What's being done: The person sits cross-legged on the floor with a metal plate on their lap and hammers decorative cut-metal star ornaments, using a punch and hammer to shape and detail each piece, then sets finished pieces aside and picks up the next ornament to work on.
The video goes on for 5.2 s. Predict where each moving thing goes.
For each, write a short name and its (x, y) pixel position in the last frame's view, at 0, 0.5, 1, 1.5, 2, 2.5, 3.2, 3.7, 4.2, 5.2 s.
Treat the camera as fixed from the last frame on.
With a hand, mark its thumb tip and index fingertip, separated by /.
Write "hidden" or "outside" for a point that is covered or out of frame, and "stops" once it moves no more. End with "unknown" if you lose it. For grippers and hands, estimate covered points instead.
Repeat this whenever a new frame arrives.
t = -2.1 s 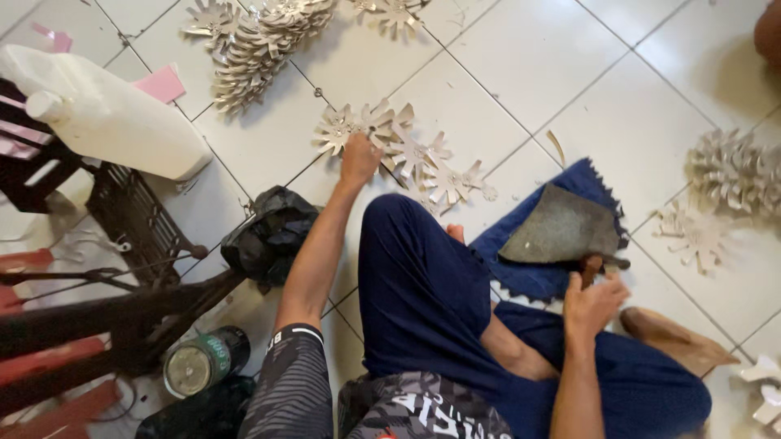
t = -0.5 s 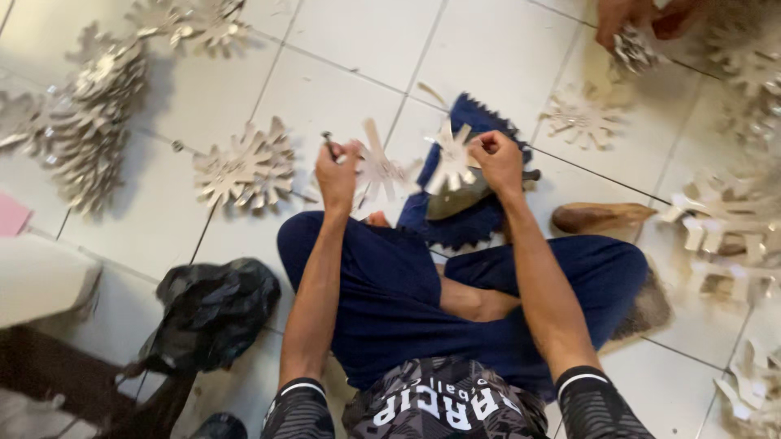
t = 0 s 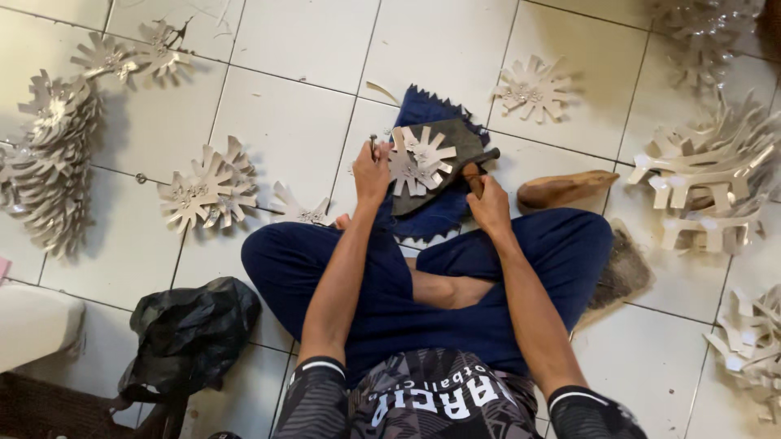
wooden-handled hammer: (473, 169) (483, 152) (483, 155) (478, 151) (500, 180) (460, 157) (468, 189) (449, 215) (477, 208) (482, 159)
small metal punch: (372, 148) (375, 169) (372, 175) (380, 174) (406, 169) (410, 170) (421, 178) (424, 170) (427, 167) (420, 174)
cream star-shaped ornament: (427, 154) (440, 165) (438, 155) (437, 152) (440, 153) (435, 145) (443, 149) stops
cream star-shaped ornament: (410, 168) (415, 185) (417, 191) (424, 191) stops
left hand: (385, 147)/(379, 157) (389, 166)/(386, 174) (391, 182)/(381, 185) (400, 183)/(385, 186) (411, 179)/(413, 173) (410, 176)/(412, 167) (421, 185)/(423, 177) (421, 189)/(427, 181) (432, 176)/(434, 171) (420, 184)/(418, 179)
right hand: (466, 192)/(481, 175) (463, 161)/(477, 156) (457, 169)/(477, 161) (460, 160)/(476, 154) (480, 188)/(486, 191) (443, 173)/(457, 163) (458, 201)/(460, 198) (445, 231)/(454, 224) (464, 216)/(466, 229) (464, 177)/(477, 175)

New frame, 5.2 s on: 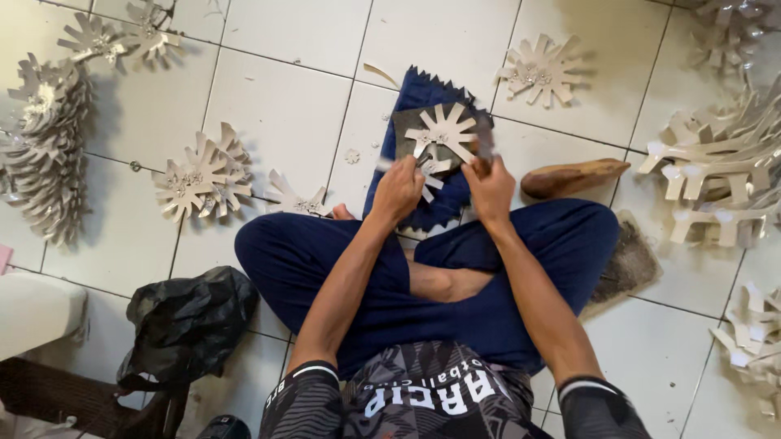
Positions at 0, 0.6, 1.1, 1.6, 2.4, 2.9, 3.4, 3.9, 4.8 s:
wooden-handled hammer: (483, 144) (460, 151) (472, 165) (445, 179) (498, 161) (484, 175) (491, 163) (486, 165) (493, 161)
small metal punch: (419, 160) (395, 144) (404, 150) (413, 156) (425, 149) (412, 144) (409, 209) hidden hidden
cream star-shaped ornament: (442, 132) (425, 145) stops
cream star-shaped ornament: (425, 176) (425, 176) (425, 176) (425, 176) (425, 176) (425, 176) (428, 213) (423, 217) (424, 158)
left hand: (419, 171)/(417, 165) (399, 153)/(397, 143) (404, 156)/(407, 148) (408, 162)/(411, 150) (416, 159)/(424, 145) (413, 153)/(419, 145) (410, 218)/(401, 208) (380, 185)/(381, 197) (413, 166)/(396, 152)
right hand: (464, 164)/(478, 161) (450, 166)/(463, 162) (458, 173)/(464, 175) (429, 196)/(431, 187) (482, 191)/(479, 173) (468, 187)/(469, 209) (473, 177)/(475, 191) (462, 179)/(473, 190) (471, 173)/(483, 178)

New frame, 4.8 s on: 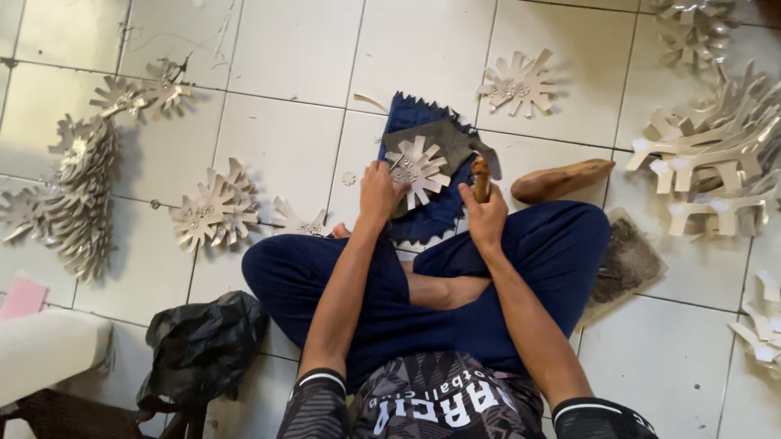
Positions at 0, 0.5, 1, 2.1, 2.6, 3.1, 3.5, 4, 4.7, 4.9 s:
wooden-handled hammer: (482, 172) (523, 177) (456, 182) (311, 200) (423, 120) (452, 127) (465, 155) (472, 141) stops
small metal punch: hidden (454, 120) (253, 192) (184, 243) (205, 186) (358, 178) (374, 188) (395, 201) (373, 187) (380, 190)
cream star-shaped ornament: (419, 165) (481, 117) (496, 112) stops
cream star-shaped ornament: (415, 174) (475, 122) (495, 114) stops
cream star-shaped ornament: (300, 222) (300, 222) (300, 222) (295, 214) (369, 174) (426, 176) (429, 172) (436, 166) (433, 159) (429, 157)
cream star-shaped ornament: (201, 213) (201, 213) (201, 213) (192, 222) (226, 167) (387, 175) (399, 173) (405, 184) (411, 190) (415, 196)
left hand: (408, 184)/(390, 172) (470, 137)/(451, 130) (267, 202)/(260, 210) (204, 234)/(195, 248) (231, 184)/(225, 186) (382, 184)/(369, 190) (397, 192)/(381, 197) (410, 201)/(395, 207) (386, 184)/(378, 189) (394, 201)/(381, 205)
right hand: (462, 185)/(475, 189) (497, 177)/(496, 187) (437, 197)/(452, 201) (329, 214)/(328, 203) (405, 154)/(414, 151) (443, 153)/(455, 141) (449, 179)/(463, 173) (460, 163)/(469, 156) (455, 164)/(469, 160) (454, 160)/(469, 157)

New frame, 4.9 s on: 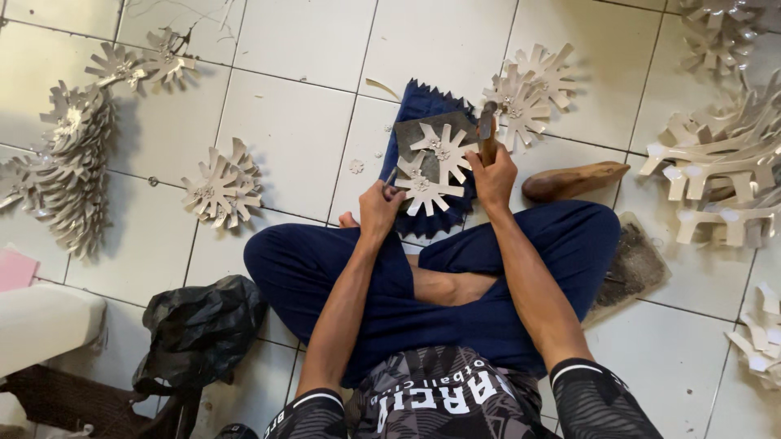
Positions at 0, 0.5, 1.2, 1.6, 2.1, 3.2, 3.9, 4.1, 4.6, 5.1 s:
wooden-handled hammer: (488, 134) (493, 137) (502, 158) (486, 166) (480, 167) (459, 183) (479, 196) (477, 204) (483, 226) (483, 192)
small metal punch: (389, 180) (393, 186) (400, 172) (389, 167) (399, 169) (411, 171) (410, 169) (422, 178) (430, 180) (414, 136)
left hand: (402, 192)/(389, 195) (408, 194)/(393, 199) (407, 175)/(408, 166) (380, 172)/(390, 159) (406, 174)/(405, 165) (411, 184)/(415, 168) (416, 179)/(416, 173) (421, 183)/(426, 177) (426, 191)/(429, 180) (422, 150)/(413, 144)
right hand: (468, 154)/(483, 151) (474, 156)/(488, 154) (482, 169)/(487, 173) (468, 176)/(473, 180) (464, 179)/(470, 184) (452, 203)/(460, 217) (468, 212)/(476, 218) (465, 217)/(468, 228) (451, 230)/(458, 228) (470, 207)/(470, 222)

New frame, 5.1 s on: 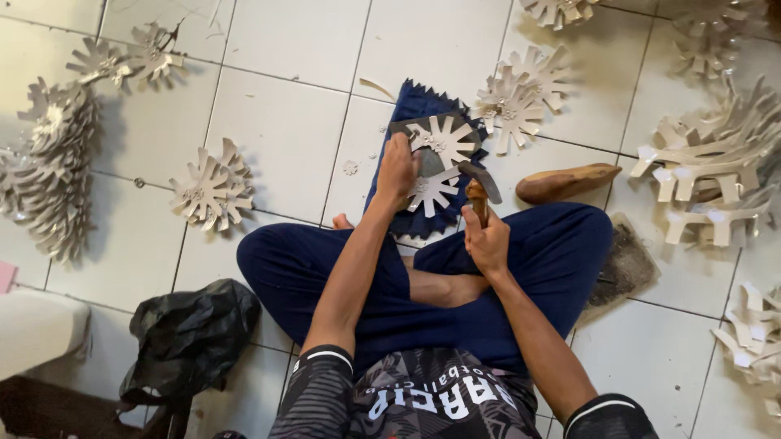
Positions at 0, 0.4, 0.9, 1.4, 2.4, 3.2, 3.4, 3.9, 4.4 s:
wooden-handled hammer: (478, 193) (475, 195) (476, 194) (474, 193) (475, 195) (432, 186) (462, 184) (481, 173) (469, 188)
small metal punch: (409, 137) (390, 180) (377, 159) (368, 165) (399, 160) (410, 163) (411, 157) (423, 154) (406, 165)
left hand: (417, 150)/(408, 145) (399, 172)/(388, 171) (396, 158)/(384, 165) (390, 165)/(380, 172) (404, 163)/(407, 156) (407, 171)/(414, 159) (408, 165)/(412, 155) (421, 162)/(425, 151) (419, 164)/(423, 153)
right hand: (466, 208)/(465, 223) (463, 206)/(465, 225) (463, 207)/(465, 222) (462, 206)/(466, 226) (462, 207)/(465, 225) (434, 207)/(447, 201) (449, 203)/(459, 211) (468, 189)/(472, 207) (458, 204)/(467, 219)

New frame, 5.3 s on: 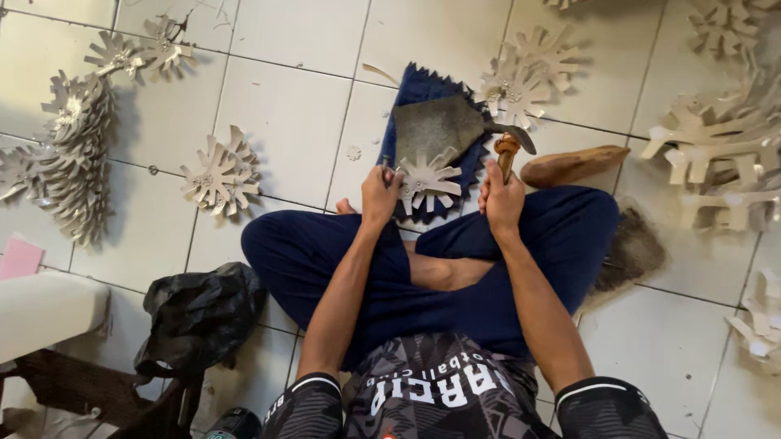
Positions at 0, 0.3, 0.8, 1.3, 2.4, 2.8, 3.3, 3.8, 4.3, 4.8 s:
wooden-handled hammer: (508, 150) (559, 167) (517, 151) (473, 162) (484, 155) (500, 150) (539, 151) (529, 149) (480, 114) (484, 114)
small metal punch: (384, 168) (423, 125) (403, 151) (187, 173) (204, 140) (408, 116) (395, 145) (384, 170) (380, 164) (375, 155)
cream star-shaped ornament: (428, 174) (470, 140) (542, 86) stops
cream star-shaped ornament: (426, 185) (466, 148) (540, 91) stops
cream star-shaped ornament: (217, 177) (217, 177) (217, 177) (217, 177) (211, 173) (435, 150) (487, 157) (481, 153) (448, 136) (450, 133)
cream star-shaped ornament: hidden hidden hidden hidden (223, 175) (412, 158) (408, 138) (416, 155) (411, 160) (408, 154)
left hand: (397, 172)/(387, 179) (440, 134)/(431, 139) (415, 161)/(407, 160) (206, 170)/(202, 179) (221, 146)/(212, 150) (431, 126)/(411, 127) (435, 169)/(440, 162) (397, 168)/(383, 172) (392, 169)/(383, 166) (379, 162)/(377, 155)
right hand: (492, 161)/(490, 184) (541, 169)/(525, 182) (501, 167)/(495, 179) (465, 178)/(482, 176) (473, 170)/(484, 176) (474, 173)/(486, 172) (506, 161)/(515, 165) (500, 162)/(509, 166) (466, 136)/(478, 130) (474, 134)/(485, 125)

